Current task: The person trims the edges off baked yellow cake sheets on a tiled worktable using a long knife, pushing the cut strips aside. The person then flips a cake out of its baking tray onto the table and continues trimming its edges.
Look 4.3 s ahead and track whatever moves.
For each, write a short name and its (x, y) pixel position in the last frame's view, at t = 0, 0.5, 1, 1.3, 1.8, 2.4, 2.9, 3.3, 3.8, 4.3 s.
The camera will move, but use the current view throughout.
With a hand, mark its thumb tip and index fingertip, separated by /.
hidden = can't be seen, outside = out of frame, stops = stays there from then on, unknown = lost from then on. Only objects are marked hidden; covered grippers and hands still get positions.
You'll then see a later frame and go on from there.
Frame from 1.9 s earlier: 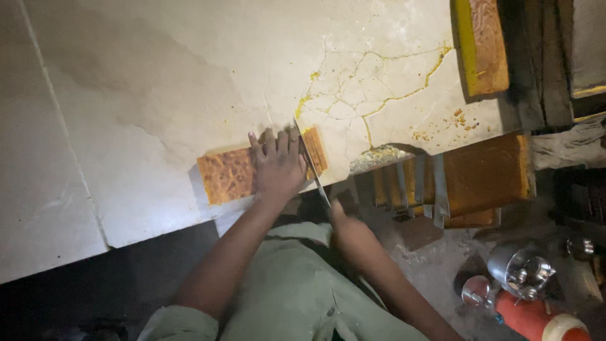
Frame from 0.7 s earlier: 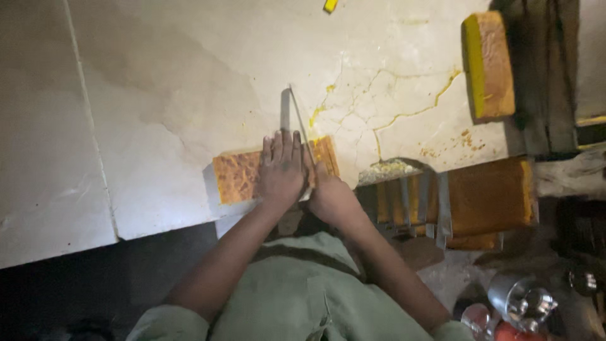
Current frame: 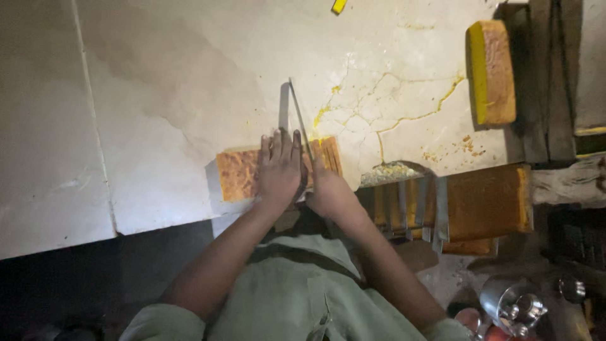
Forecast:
long knife: (303, 129) (306, 164) (319, 198) (297, 132) (301, 169) (303, 183) (305, 192) (283, 130) (291, 167) (301, 201)
left hand: (304, 159)/(295, 128) (303, 164)/(293, 135) (299, 164)/(290, 138) (296, 164)/(286, 132) (295, 165)/(284, 136) (291, 164)/(280, 136) (287, 164)/(276, 134) (279, 159)/(270, 130) (282, 165)/(270, 136) (278, 164)/(266, 137)
right hand: (308, 193)/(318, 166) (322, 224)/(325, 193) (332, 257)/(334, 229) (305, 200)/(313, 175) (319, 228)/(322, 203) (316, 242)/(317, 209) (313, 264)/(323, 230) (290, 202)/(300, 162) (309, 228)/(311, 200) (309, 268)/(318, 240)

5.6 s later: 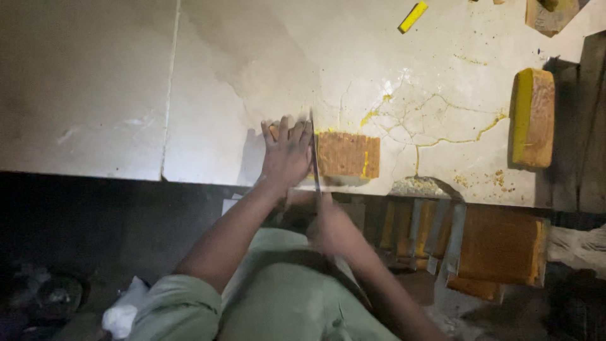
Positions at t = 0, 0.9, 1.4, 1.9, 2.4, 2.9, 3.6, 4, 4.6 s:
long knife: (315, 166) (320, 193) (310, 141) (309, 130) (306, 178) (309, 194) (308, 194) (298, 122) (296, 148)
left hand: (310, 152)/(307, 125) (310, 155)/(308, 124) (305, 153)/(301, 123) (301, 154)/(299, 123) (301, 156)/(297, 125) (297, 155)/(295, 125) (293, 153)/(292, 123) (290, 152)/(285, 119) (287, 152)/(285, 121)
right hand: (316, 235)/(328, 198) (320, 260)/(331, 223) (305, 215)/(316, 179) (304, 195)/(313, 175) (313, 208)/(308, 225) (299, 263)/(317, 233) (312, 256)/(320, 227) (291, 186)/(303, 164) (290, 209)/(305, 183)

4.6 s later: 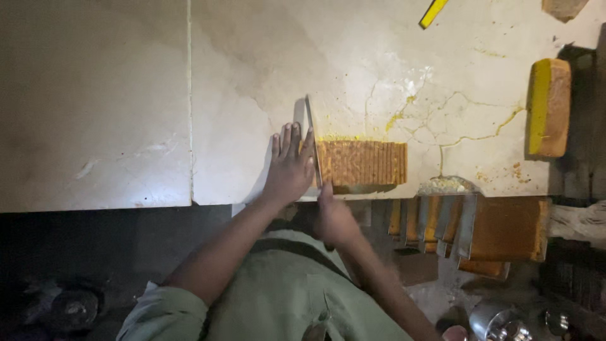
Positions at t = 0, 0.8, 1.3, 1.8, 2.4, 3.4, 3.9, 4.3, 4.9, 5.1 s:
long knife: (315, 152) (311, 140) (317, 199) (326, 130) (371, 109) (58, 82) (313, 116) (422, 223) (460, 213) (497, 229)
brown-topped yellow cake loaf: (350, 164) (350, 164) (350, 164) (352, 164) (326, 153) outside outside hidden hidden hidden
swirl-topped yellow cake loaf: (549, 108) (549, 108) (549, 108) (549, 108) (549, 108) (549, 108) (549, 108) (549, 108) (549, 108) (536, 116)
left hand: (311, 160)/(308, 129) (306, 160)/(302, 127) (305, 161)/(303, 130) (290, 154)/(285, 131) (283, 188)/(270, 163) outside (55, 159)/outside (367, 219)/(381, 190) (527, 129)/(541, 108) (550, 148)/(558, 136)
right hand: (314, 215)/(327, 187) (311, 209)/(322, 182) (308, 276)/(330, 244) (324, 201)/(334, 185) (378, 164)/(382, 156) (128, 120)/(109, 108) (312, 183)/(316, 175) (412, 276)/(419, 261) (471, 256)/(473, 245) (496, 249)/(499, 243)

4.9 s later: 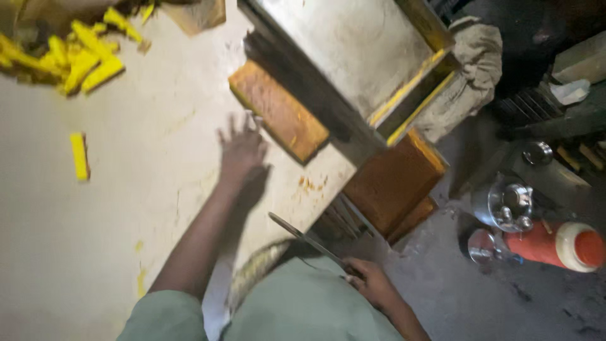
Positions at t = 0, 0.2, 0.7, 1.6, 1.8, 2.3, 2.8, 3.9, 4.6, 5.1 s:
long knife: (311, 242) (357, 220) (348, 204) (220, 276) (136, 282) (70, 273) (138, 319) outside (193, 232) (209, 288)
swirl-topped yellow cake loaf: (279, 112) (275, 113) (226, 148) (95, 327) (96, 327) (102, 322) (86, 332) outside outside outside
left hand: (266, 144)/(259, 116) (310, 132)/(307, 113) (251, 153)/(220, 107) outside outside outside/(120, 336) outside (19, 335)/outside (130, 336)/(87, 294) (170, 328)/(133, 307)
right hand: (348, 278)/(345, 261) (366, 246)/(369, 231) (365, 241)/(367, 225) (262, 318)/(256, 296) (185, 323)/(183, 305) (119, 310)/(117, 290) outside/(175, 327) outside/(205, 328) (221, 275)/(227, 250) (253, 325)/(250, 311)

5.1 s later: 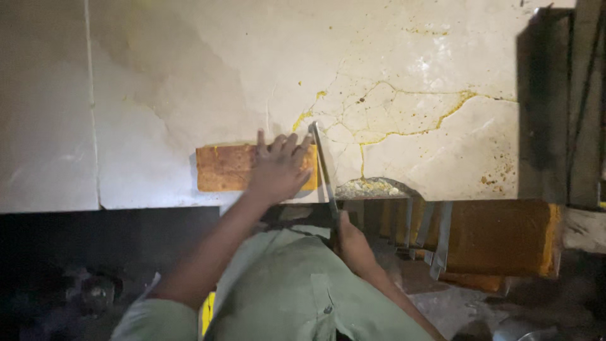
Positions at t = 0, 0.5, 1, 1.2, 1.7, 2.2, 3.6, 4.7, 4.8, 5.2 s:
long knife: (326, 175) (320, 156) (329, 160) (349, 193) (312, 126) (318, 165) (312, 164) (307, 194) (316, 203) (289, 125)
yellow cake end slice: hidden hidden (320, 161) (326, 141) (343, 81) stops
left hand: (310, 172)/(306, 135) (314, 166)/(309, 139) (313, 176)/(315, 148) (328, 179)/(334, 167) (307, 161)/(303, 132) (310, 166)/(304, 139) (303, 166)/(296, 137) (294, 166)/(287, 137) (295, 166)/(288, 137) (290, 163)/(282, 131)
right hand: (333, 228)/(336, 217) (322, 211)/(329, 210) (320, 224)/(332, 211) (338, 247)/(346, 237) (316, 190)/(324, 169) (325, 226)/(332, 199) (318, 228)/(327, 200) (309, 255)/(320, 217) (317, 279)/(331, 238) (295, 197)/(305, 175)

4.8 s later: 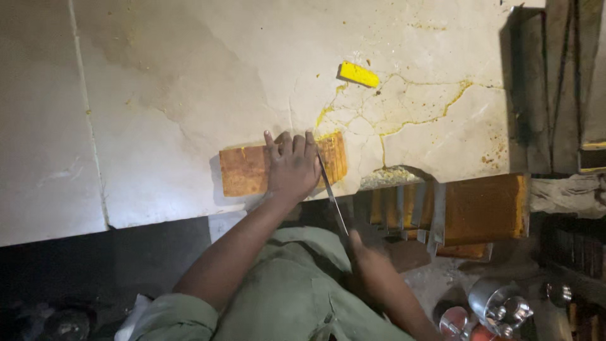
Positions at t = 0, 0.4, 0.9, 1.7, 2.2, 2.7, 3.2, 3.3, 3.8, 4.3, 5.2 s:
long knife: (332, 197) (308, 120) (311, 139) (308, 116) (320, 188) (301, 122) (304, 160) (302, 138) (309, 180) (309, 187) (297, 169)
left hand: (317, 161)/(308, 133) (312, 159)/(302, 127) (310, 160)/(300, 130) (304, 157)/(297, 127) (308, 163)/(299, 133) (302, 159)/(294, 127) (301, 163)/(291, 132) (299, 160)/(289, 128) (298, 162)/(287, 133) (294, 161)/(284, 132) (289, 164)/(276, 132)
right hand: (344, 270)/(351, 229) (319, 192)/(326, 169) (319, 209)/(329, 181) (318, 187)/(326, 156) (336, 249)/(340, 229) (310, 192)/(316, 166) (318, 222)/(322, 190) (310, 209)/(321, 182) (323, 231)/(330, 221) (318, 258)/(324, 215) (313, 236)/(317, 204)

